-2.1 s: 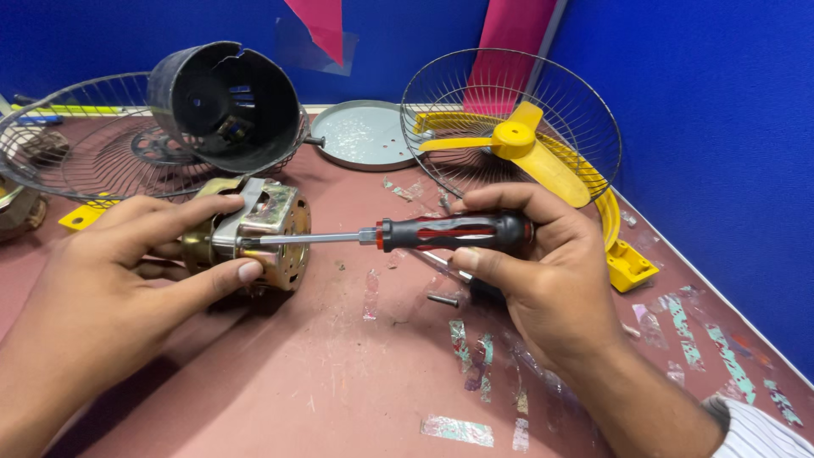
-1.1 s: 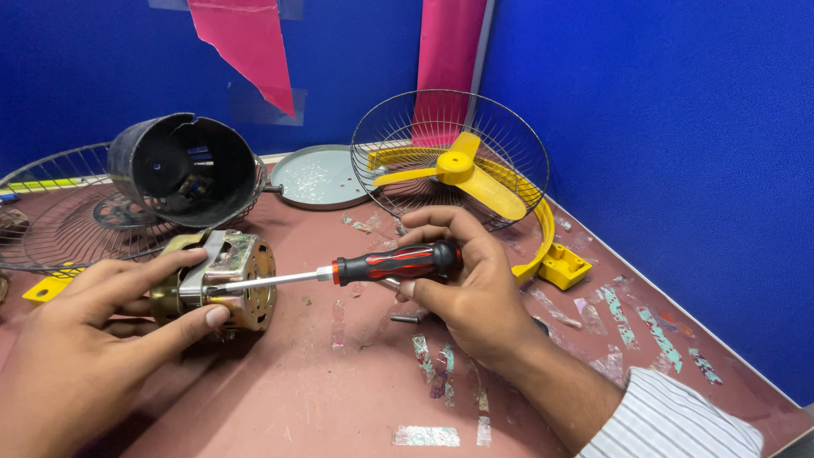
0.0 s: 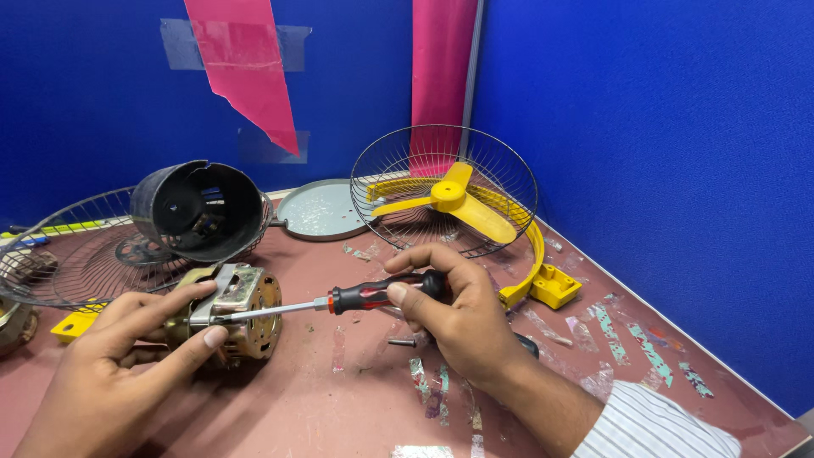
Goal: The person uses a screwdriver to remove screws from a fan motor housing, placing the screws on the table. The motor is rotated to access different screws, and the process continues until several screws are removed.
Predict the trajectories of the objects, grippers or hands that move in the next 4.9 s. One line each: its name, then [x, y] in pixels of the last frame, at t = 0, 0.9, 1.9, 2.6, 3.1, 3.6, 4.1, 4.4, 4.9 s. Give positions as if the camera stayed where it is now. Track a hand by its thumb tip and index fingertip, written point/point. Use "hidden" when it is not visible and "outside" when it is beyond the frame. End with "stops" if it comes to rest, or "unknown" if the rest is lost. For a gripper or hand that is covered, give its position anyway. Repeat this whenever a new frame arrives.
red and black screwdriver: [350, 299] [346, 305] [351, 297] [349, 299] [348, 299] [348, 308] [350, 316] [345, 310] [348, 322]
left hand: [210, 345]/[207, 287] [206, 331]/[202, 285] [218, 326]/[218, 285] [209, 325]/[206, 291] stops
right hand: [391, 292]/[389, 270] [379, 316]/[378, 278] [387, 308]/[383, 279] [391, 313]/[384, 271] [390, 295]/[384, 264] [392, 324]/[375, 279] [380, 317]/[372, 290] [388, 315]/[377, 268] [397, 290]/[378, 306]

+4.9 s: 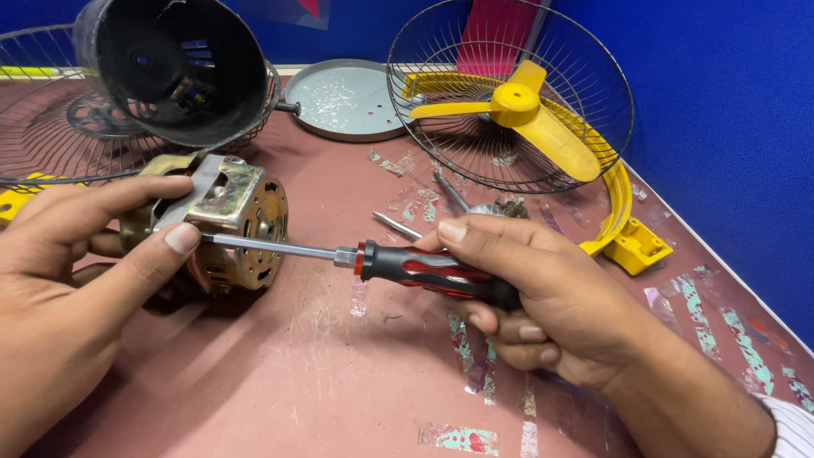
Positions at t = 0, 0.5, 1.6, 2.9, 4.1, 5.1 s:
red and black screwdriver: [384, 262] [388, 250] [388, 265] [382, 260] [385, 252] [387, 241]
left hand: [183, 235]/[181, 189] [188, 247]/[183, 191] [177, 252]/[176, 190] [167, 237]/[177, 190] [179, 245]/[176, 195] [182, 253]/[180, 197]
right hand: [466, 228]/[427, 245] [439, 284]/[439, 215] [454, 283]/[424, 230] [429, 281]/[421, 248] [448, 281]/[433, 220] [458, 267]/[447, 220]

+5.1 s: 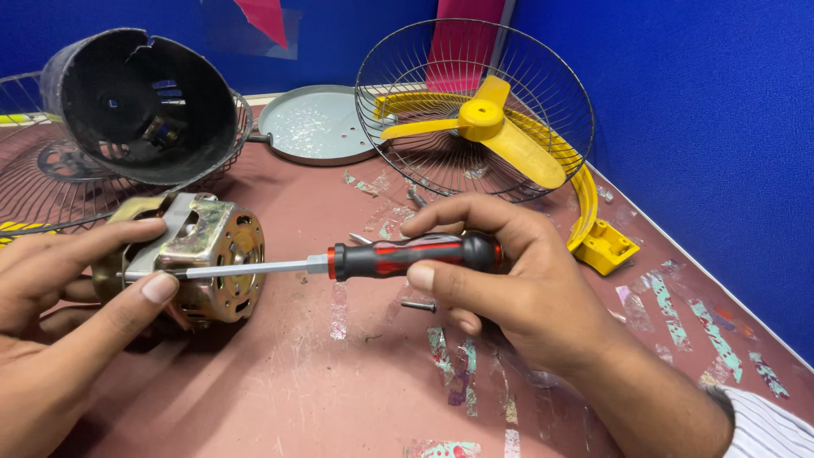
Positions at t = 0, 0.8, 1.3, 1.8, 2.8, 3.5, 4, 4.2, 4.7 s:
red and black screwdriver: [356, 261] [351, 261] [346, 273] [360, 267] [349, 282] [345, 304] stops
left hand: [158, 288]/[153, 233] [155, 281]/[149, 232] [143, 281]/[140, 223] [157, 290]/[143, 234] [152, 278]/[144, 217] [145, 286]/[149, 230] [149, 289]/[142, 225] [145, 292]/[141, 226] [149, 291]/[147, 225]
right hand: [425, 280]/[414, 236] [418, 270]/[420, 204] [415, 273]/[386, 259] [416, 300]/[396, 234] [403, 299]/[386, 272] [396, 314]/[364, 299] [386, 347]/[356, 275] [381, 328]/[360, 279] [392, 337]/[360, 281]

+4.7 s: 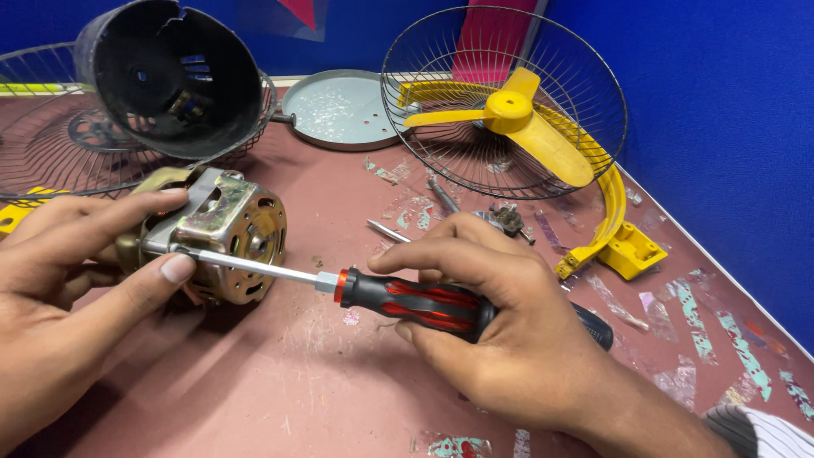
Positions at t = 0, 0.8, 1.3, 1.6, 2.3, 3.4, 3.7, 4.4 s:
red and black screwdriver: [364, 291] [386, 293] [381, 259] [377, 286] [369, 278] [387, 287] [375, 283] [369, 283]
brass-colored fan motor housing: [210, 237] [214, 239] [213, 238] [214, 238] [200, 234] [207, 234] [192, 240] [181, 227]
left hand: [177, 264]/[179, 200] [183, 270]/[175, 207] [182, 268]/[176, 208] [179, 263]/[180, 204] [177, 259]/[103, 156] [188, 258]/[156, 212] [175, 263]/[135, 214] [171, 258]/[139, 186]
right hand: [413, 327]/[385, 268] [465, 307]/[408, 271] [465, 286]/[444, 205] [454, 249]/[430, 251] [419, 290]/[407, 249] [440, 313]/[397, 270] [422, 315]/[385, 265] [406, 296]/[393, 245]

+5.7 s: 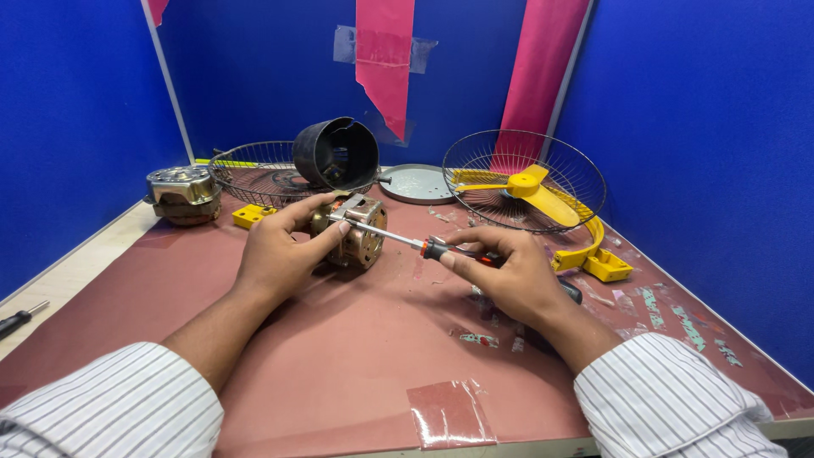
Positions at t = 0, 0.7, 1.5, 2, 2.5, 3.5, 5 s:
right hand: [453, 265]/[451, 250] [458, 256]/[461, 228] [433, 274]/[441, 257] [451, 268]/[453, 232] [456, 248]/[461, 224] [453, 251]/[462, 241] [467, 264]/[456, 234]

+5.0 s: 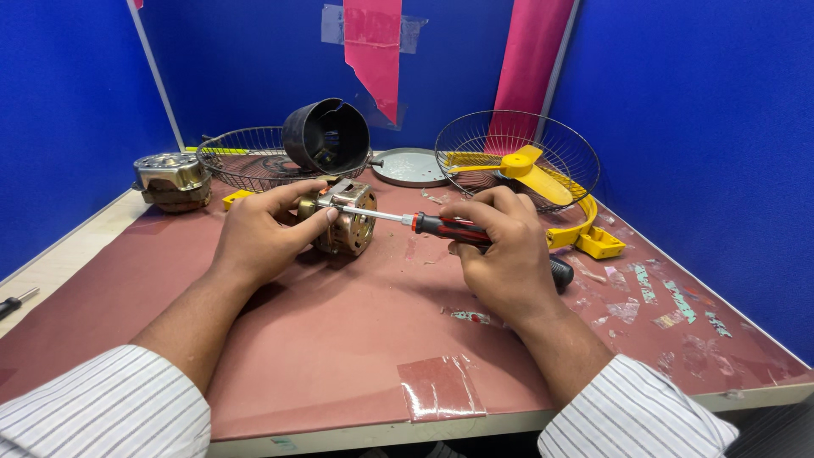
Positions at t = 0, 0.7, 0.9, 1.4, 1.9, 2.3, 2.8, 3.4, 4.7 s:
left hand: [332, 217]/[324, 182] [328, 206]/[318, 182] [328, 202]/[318, 180] [334, 208]/[322, 184] [330, 211]/[320, 179] [326, 211]/[308, 199] [329, 212]/[315, 205] [329, 209]/[320, 206] [332, 212]/[331, 199]

